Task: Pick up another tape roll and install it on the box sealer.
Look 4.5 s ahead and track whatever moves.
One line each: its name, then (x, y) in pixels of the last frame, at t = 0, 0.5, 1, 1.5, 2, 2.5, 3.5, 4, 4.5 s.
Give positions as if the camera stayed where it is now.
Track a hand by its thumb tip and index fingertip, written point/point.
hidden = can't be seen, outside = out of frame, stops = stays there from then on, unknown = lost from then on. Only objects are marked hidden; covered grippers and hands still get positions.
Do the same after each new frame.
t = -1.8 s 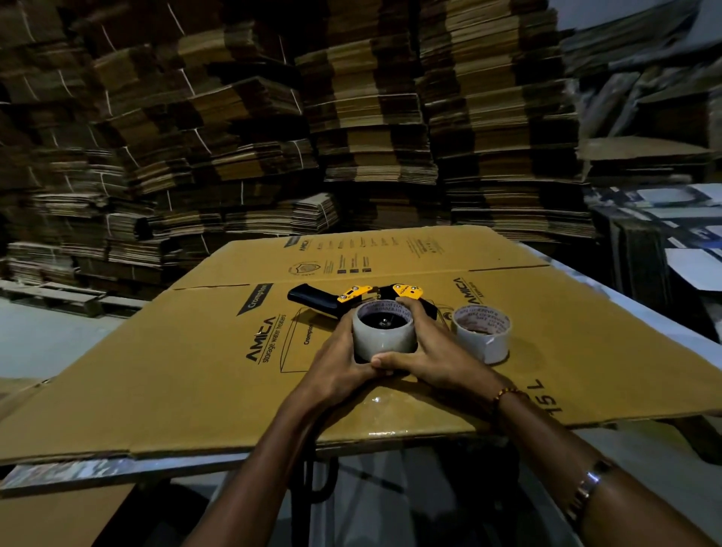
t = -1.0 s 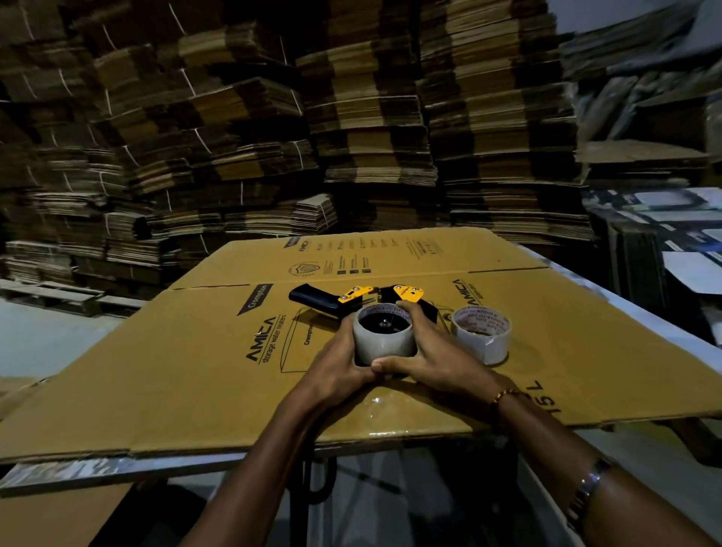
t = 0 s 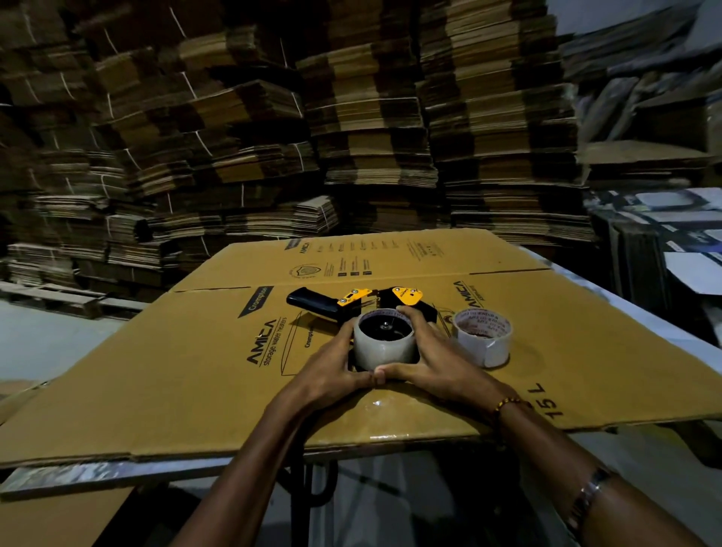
clear tape roll: (385, 338) (384, 341) (383, 338) (385, 342) (385, 341) (386, 339) (385, 342) (385, 344) (400, 332)
left hand: (387, 377)/(374, 313) (377, 382)/(373, 320) (401, 359)/(374, 316) (398, 355)/(375, 317) (394, 352)/(374, 315) (392, 352)/(359, 334) (387, 350)/(363, 315) (386, 353)/(359, 311) (403, 343)/(375, 304)
right hand: (376, 370)/(395, 304) (376, 374)/(394, 309) (373, 378)/(393, 308) (403, 359)/(415, 331) (388, 374)/(393, 318) (373, 367)/(388, 321) (383, 372)/(394, 316) (387, 370)/(405, 325) (400, 354)/(426, 317)

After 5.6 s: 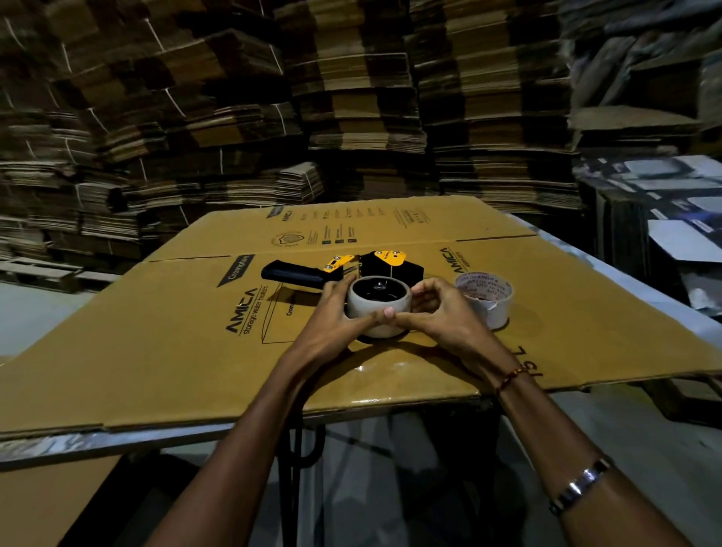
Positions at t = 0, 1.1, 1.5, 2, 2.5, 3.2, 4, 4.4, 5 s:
left hand: (389, 309)/(358, 268) (352, 296)/(352, 275) (376, 322)/(355, 315) (364, 323)/(359, 324) (375, 329)/(361, 322) (352, 309)/(351, 312) (349, 328)/(345, 328) (360, 305)/(351, 302) (322, 271)/(324, 257)
right hand: (389, 316)/(408, 294) (401, 311)/(389, 299) (380, 314)/(378, 303) (378, 313)/(379, 304) (380, 312)/(379, 303) (373, 315)/(389, 271) stops

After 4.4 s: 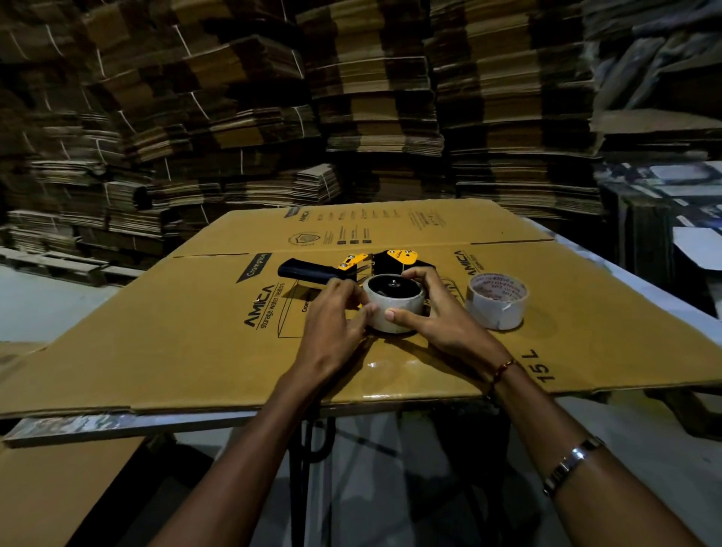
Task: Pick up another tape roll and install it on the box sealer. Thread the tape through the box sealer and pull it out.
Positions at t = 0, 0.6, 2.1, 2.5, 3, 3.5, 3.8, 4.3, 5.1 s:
clear tape roll: (394, 301) (394, 301) (404, 273) (396, 282) (390, 277) (382, 281) stops
black and yellow box sealer: (362, 271) (362, 271) (406, 317) (401, 317) (384, 318) (411, 316) (405, 318) (401, 321) (413, 318)
left hand: (373, 303)/(364, 300) (337, 270)/(339, 256) (389, 258)/(387, 268) (381, 270)/(391, 265) (367, 275)/(378, 270) (378, 283)/(375, 280) (377, 284)/(374, 281) (375, 283)/(363, 270) (374, 283)/(363, 274)
right hand: (386, 314)/(400, 274) (391, 314)/(404, 273) (405, 293)/(404, 258) (385, 273)/(382, 271) (356, 324)/(375, 328) (417, 306)/(411, 273) (399, 305)/(416, 296) (400, 299)/(414, 291) (416, 338)/(425, 350)

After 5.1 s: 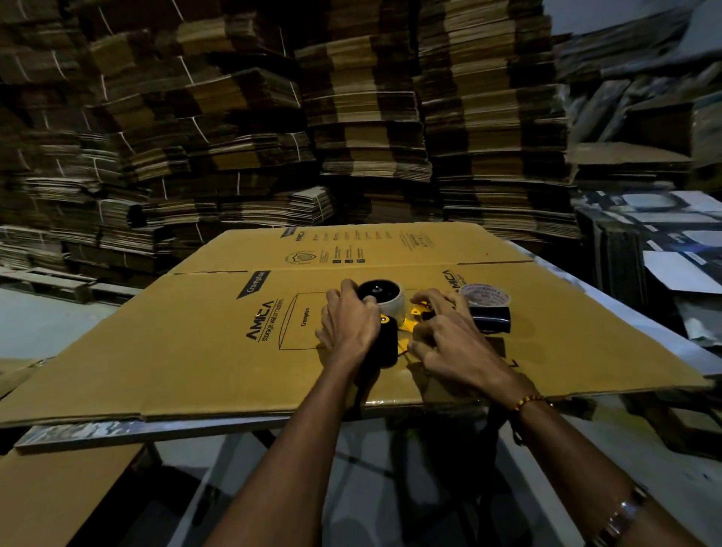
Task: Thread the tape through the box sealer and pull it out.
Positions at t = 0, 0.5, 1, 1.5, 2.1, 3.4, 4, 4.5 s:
black and yellow box sealer: (405, 330) (402, 325) (404, 324) (405, 324) (399, 321) (392, 328) stops
left hand: (369, 299)/(360, 290) (402, 351)/(403, 350) (410, 356)/(405, 347) (403, 345)/(409, 344) (379, 338)/(381, 341) (349, 348)/(349, 357) (346, 361)/(345, 369) (335, 361)/(333, 366)
right hand: (408, 348)/(416, 360) (398, 347)/(407, 357) (404, 344)/(409, 352) (414, 344)/(404, 350) (440, 343)/(420, 280) (424, 330)/(414, 294) stops

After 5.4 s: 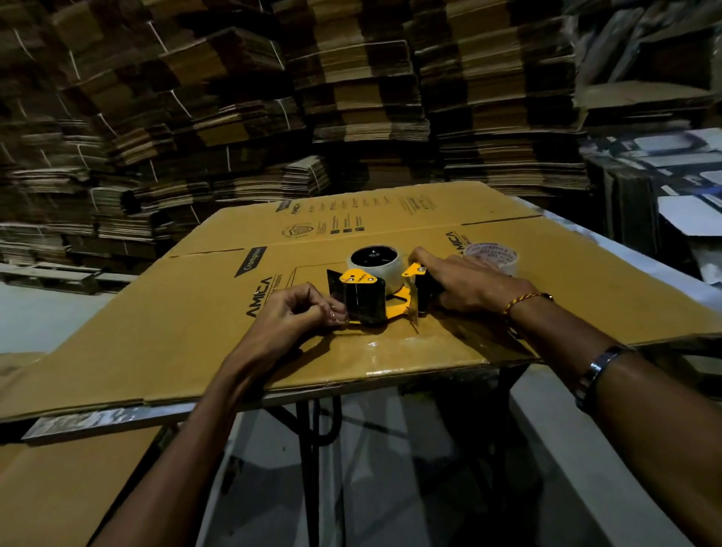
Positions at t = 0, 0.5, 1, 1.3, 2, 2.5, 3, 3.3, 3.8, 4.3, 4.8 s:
black and yellow box sealer: (395, 297) (396, 295) (390, 294) (388, 293) (390, 283) (373, 249) (377, 216) (386, 187) (396, 181) (379, 181) (349, 170)
left hand: (325, 312)/(329, 315) (331, 301)/(333, 305) (329, 301)/(331, 305) (329, 301)/(330, 307) (327, 281)/(331, 287) (323, 236)/(323, 238) (324, 194)/(324, 197) (333, 161)/(332, 164) (346, 154)/(346, 154) (330, 144)/(335, 162) (316, 142)/(315, 149)
right hand: (430, 296)/(411, 261) (427, 300)/(407, 262) (407, 297)/(401, 265) (396, 297)/(410, 265) (410, 307)/(420, 289) (395, 267)/(398, 267) (388, 233)/(397, 254) (393, 201)/(400, 238) (402, 196)/(407, 223) (380, 194)/(391, 231) (376, 175)/(354, 217)

